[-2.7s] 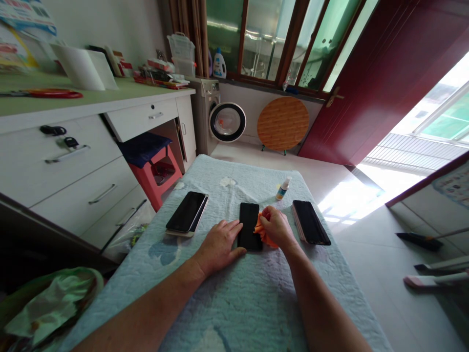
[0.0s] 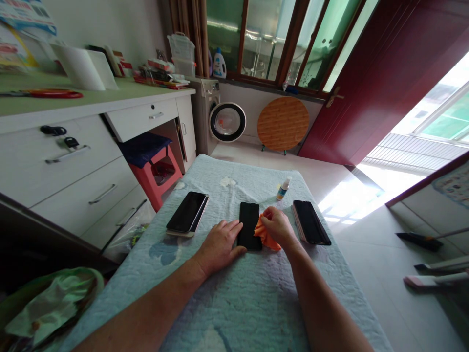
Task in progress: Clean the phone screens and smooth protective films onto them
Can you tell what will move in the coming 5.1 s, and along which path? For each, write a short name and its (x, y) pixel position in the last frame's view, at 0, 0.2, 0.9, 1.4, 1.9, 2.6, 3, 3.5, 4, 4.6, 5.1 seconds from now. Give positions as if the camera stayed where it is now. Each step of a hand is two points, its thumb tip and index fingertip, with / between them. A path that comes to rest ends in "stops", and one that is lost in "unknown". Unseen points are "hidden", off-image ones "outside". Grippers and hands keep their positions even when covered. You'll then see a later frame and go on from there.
orange cleaning cloth: (265, 235) (263, 230) (259, 217) (260, 212) (258, 211) (256, 204) (250, 202) (247, 201) (249, 202) (240, 209) (240, 208)
right hand: (264, 218)/(263, 220) (264, 216)/(263, 217) (262, 210)/(261, 211) (264, 205)/(263, 207) (262, 204)/(261, 206) (259, 202)/(256, 202) (254, 201)/(248, 201) (251, 201)/(247, 202) (252, 201)/(247, 202) (241, 208)/(237, 211) (239, 209)/(237, 212)

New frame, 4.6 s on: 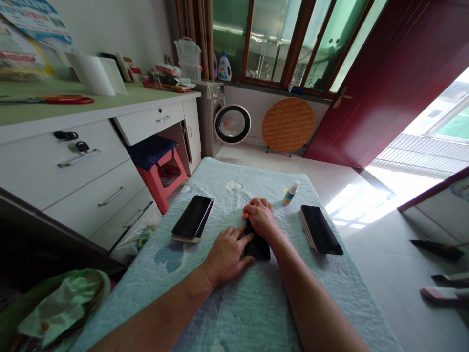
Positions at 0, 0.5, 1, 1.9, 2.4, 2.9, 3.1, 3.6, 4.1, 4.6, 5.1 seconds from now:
orange cleaning cloth: (246, 214) (246, 213) (246, 219) (248, 241) (245, 214) (245, 225) (245, 240) (247, 242) (262, 224) (266, 227) (268, 232)
left hand: (254, 260)/(255, 235) (255, 260)/(256, 235) (255, 259)/(252, 233) (247, 255)/(247, 223) (254, 257)/(248, 220) (255, 257)/(248, 220) (253, 256)/(247, 220) (255, 256)/(249, 226) (257, 259)/(252, 231) stops
right hand: (248, 213)/(243, 216) (245, 214)/(243, 217) (246, 216)/(244, 220) (247, 250)/(239, 249) (248, 214)/(246, 212) (245, 226)/(242, 226) (242, 239)/(240, 241) (247, 242)/(243, 242) (266, 225)/(261, 227) (272, 228)/(268, 224) (266, 223)/(266, 222)

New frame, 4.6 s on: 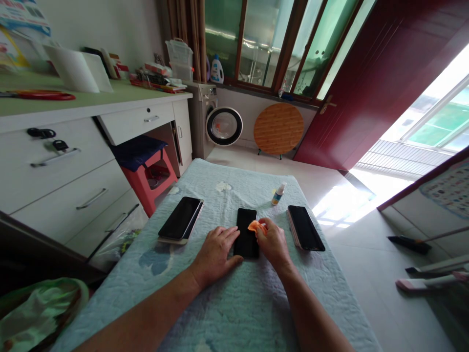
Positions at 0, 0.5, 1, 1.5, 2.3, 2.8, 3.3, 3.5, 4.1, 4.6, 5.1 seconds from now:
teal-backed smartphone: (246, 233) (241, 228) (237, 225) (235, 225) (243, 232) stops
orange cleaning cloth: (254, 227) (255, 231) (248, 239) (249, 230) (250, 224) (248, 227) (245, 232) (246, 228) (240, 232) (240, 230) (249, 213)
left hand: (245, 257)/(243, 233) (243, 255)/(242, 234) (232, 247)/(241, 225) (234, 243)/(235, 224) (236, 251)/(237, 236) (237, 254)/(241, 235) (242, 257)/(241, 237) (241, 259)/(241, 235) (244, 258)/(242, 229) (242, 257)/(241, 228) (240, 259)/(240, 235)
right hand: (260, 228)/(256, 224) (253, 223)/(254, 222) (242, 227)/(243, 228) (248, 224)/(250, 224) (253, 226)/(254, 222) (253, 230)/(250, 229) (250, 236)/(247, 237) (252, 230)/(246, 228) (243, 235)/(239, 239) (244, 231)/(240, 237) (253, 214)/(247, 215)

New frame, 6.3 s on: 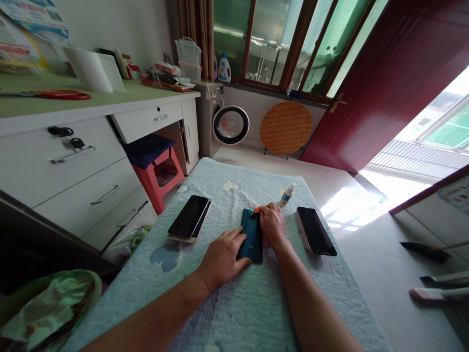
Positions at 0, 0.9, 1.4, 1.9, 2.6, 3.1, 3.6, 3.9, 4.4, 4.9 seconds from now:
orange cleaning cloth: (257, 210) (245, 210) (255, 213) (247, 209) (247, 211) (252, 212) (254, 213) (254, 213) (252, 211) (247, 209)
right hand: (261, 210)/(255, 211) (248, 212)/(242, 210) (259, 213)/(255, 215) (246, 214)/(243, 211) (247, 214)/(244, 209) (253, 212)/(250, 210) (256, 214)/(252, 210) (257, 213)/(253, 211) (251, 213)/(250, 211) (244, 211)/(245, 209)

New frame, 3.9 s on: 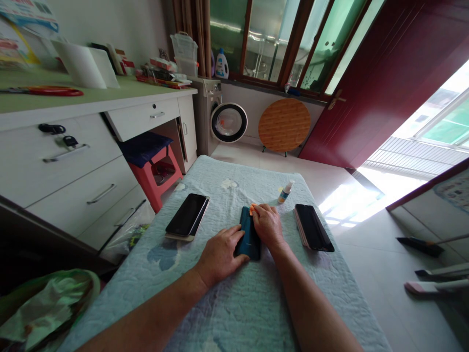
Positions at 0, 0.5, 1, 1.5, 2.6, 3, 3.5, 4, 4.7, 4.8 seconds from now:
orange cleaning cloth: (252, 210) (250, 208) (245, 207) (252, 210) (252, 214) (249, 210) (238, 215) stops
right hand: (255, 210)/(251, 209) (249, 211)/(248, 209) (242, 209)/(243, 207) (254, 207)/(256, 210) (253, 212)/(250, 216) (250, 210)/(247, 214) (238, 218)/(237, 225) (242, 213)/(239, 217) (244, 214)/(239, 219) (242, 216)/(236, 222)

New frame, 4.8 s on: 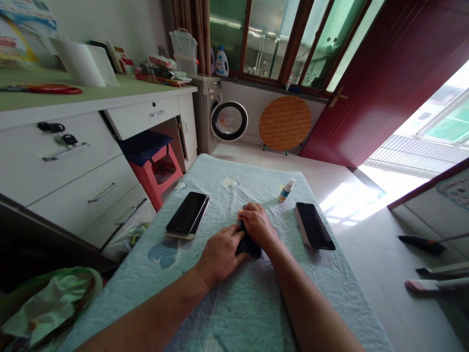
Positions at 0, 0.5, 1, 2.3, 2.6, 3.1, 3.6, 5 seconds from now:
orange cleaning cloth: (240, 213) (246, 207) (246, 208) hidden hidden hidden hidden (259, 240)
right hand: (243, 214)/(237, 220) (247, 209)/(244, 209) (249, 212)/(244, 214) (250, 219)/(249, 223) (247, 221)/(246, 223) (258, 211)/(255, 212) (259, 220)/(255, 221) (262, 237)/(262, 241)

